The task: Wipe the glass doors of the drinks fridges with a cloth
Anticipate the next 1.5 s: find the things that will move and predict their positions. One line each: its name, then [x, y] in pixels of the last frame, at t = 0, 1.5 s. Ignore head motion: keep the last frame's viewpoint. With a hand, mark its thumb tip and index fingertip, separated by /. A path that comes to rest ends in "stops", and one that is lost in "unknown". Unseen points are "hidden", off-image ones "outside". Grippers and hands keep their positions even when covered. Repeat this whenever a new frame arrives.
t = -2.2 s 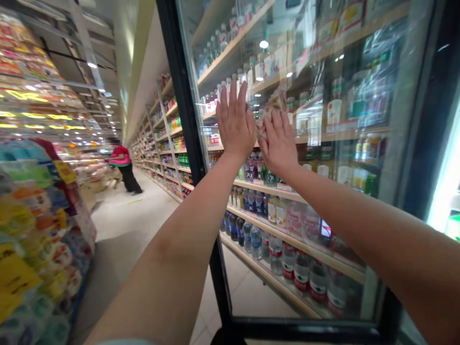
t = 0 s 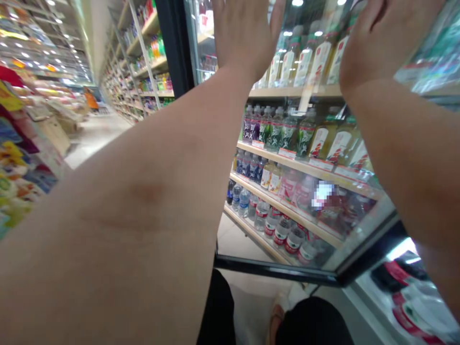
right hand: outside [338, 49]/outside

